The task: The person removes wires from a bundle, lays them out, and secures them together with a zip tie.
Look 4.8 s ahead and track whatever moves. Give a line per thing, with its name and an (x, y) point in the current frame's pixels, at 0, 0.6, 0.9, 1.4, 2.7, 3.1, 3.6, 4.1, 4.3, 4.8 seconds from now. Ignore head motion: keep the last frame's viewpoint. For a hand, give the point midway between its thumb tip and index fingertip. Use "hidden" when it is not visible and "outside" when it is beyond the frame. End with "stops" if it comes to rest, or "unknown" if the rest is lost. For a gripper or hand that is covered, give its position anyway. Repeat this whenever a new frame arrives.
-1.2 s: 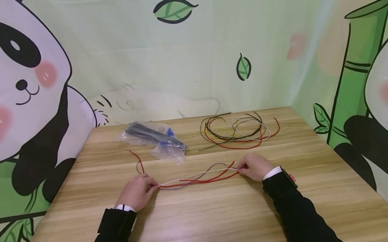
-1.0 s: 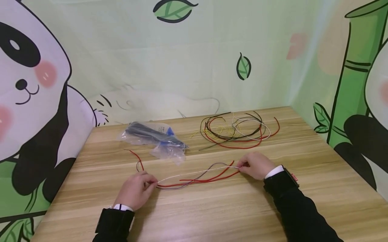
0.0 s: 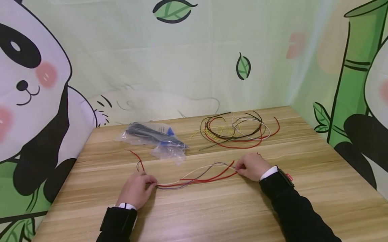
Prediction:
red wire: (224, 147) (224, 147) (224, 147) (224, 147) (224, 147) (222, 147) (222, 145) (229, 133) (235, 123) (236, 104)
left hand: (157, 179) (160, 181) (161, 181) (161, 179) (169, 172) (178, 176) stops
right hand: (231, 167) (229, 167) (228, 166) (235, 174) (240, 145) (235, 146) (234, 144) (236, 130) (238, 121) (238, 105)

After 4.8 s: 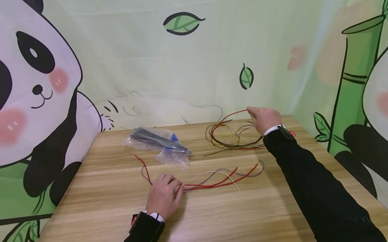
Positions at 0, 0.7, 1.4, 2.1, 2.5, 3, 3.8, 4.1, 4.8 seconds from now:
red wire: (240, 112) (223, 129) (218, 172) (218, 191) (213, 188) (205, 172) (210, 160) stops
left hand: (182, 180) (176, 169) (174, 170) (183, 171) (170, 169) (163, 168) (173, 177) (173, 178) (165, 175)
right hand: (242, 112) (226, 125) (218, 158) (206, 166) (202, 169) (212, 166) (223, 152) (226, 151) (240, 146)

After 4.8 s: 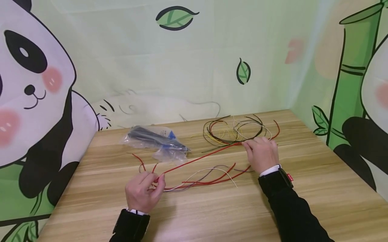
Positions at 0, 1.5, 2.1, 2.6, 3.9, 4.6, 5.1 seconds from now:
red wire: (205, 156) (203, 156) (202, 174) (203, 179) (204, 176) stops
left hand: (161, 173) (145, 165) (150, 176) (154, 180) (154, 176) (160, 174) (161, 174)
right hand: (238, 142) (255, 144) (255, 157) (254, 163) (256, 156) (251, 141) (238, 142)

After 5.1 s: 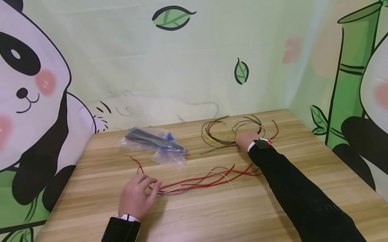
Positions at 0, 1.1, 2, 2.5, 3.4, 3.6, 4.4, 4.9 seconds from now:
red wire: (235, 145) (230, 125) (241, 105) (225, 118) (197, 183) (198, 182) (210, 173) (202, 166)
left hand: (159, 177) (159, 178) (160, 178) (162, 174) (163, 174) (166, 177) (168, 181) (166, 181)
right hand: (237, 143) (228, 126) (240, 108) (225, 119) (206, 171) (209, 173) (178, 177) (189, 164)

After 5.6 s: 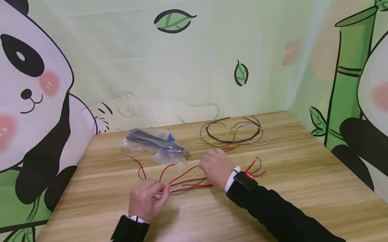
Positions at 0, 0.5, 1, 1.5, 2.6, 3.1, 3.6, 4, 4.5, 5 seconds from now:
red wire: (197, 166) (205, 161) (206, 159) (209, 160) (205, 160) (203, 161) (203, 161) (202, 164) (199, 166) (199, 166)
left hand: (167, 182) (163, 180) (157, 179) (154, 177) (148, 176) (145, 175) (147, 177) (142, 178) (131, 180) (127, 181)
right hand: (200, 162) (215, 155) (234, 149) (247, 150) (264, 145) (263, 148) (265, 145) (266, 148) (264, 150) (268, 150)

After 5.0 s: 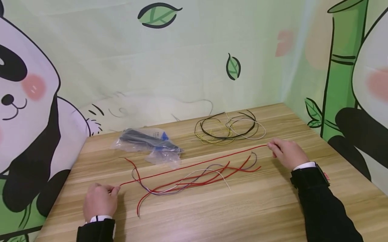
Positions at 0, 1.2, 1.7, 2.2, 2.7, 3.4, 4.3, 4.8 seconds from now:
red wire: (193, 165) (194, 174) stops
white wire: (259, 138) (259, 138) (259, 138) (259, 138) (259, 138) (259, 138) (251, 131) (252, 134)
left hand: (121, 183) (120, 185) (126, 186) (127, 182) (136, 177) (145, 177) stops
right hand: (263, 146) (264, 152) (261, 156) (262, 153) (265, 144) (251, 140) (244, 139) (247, 128)

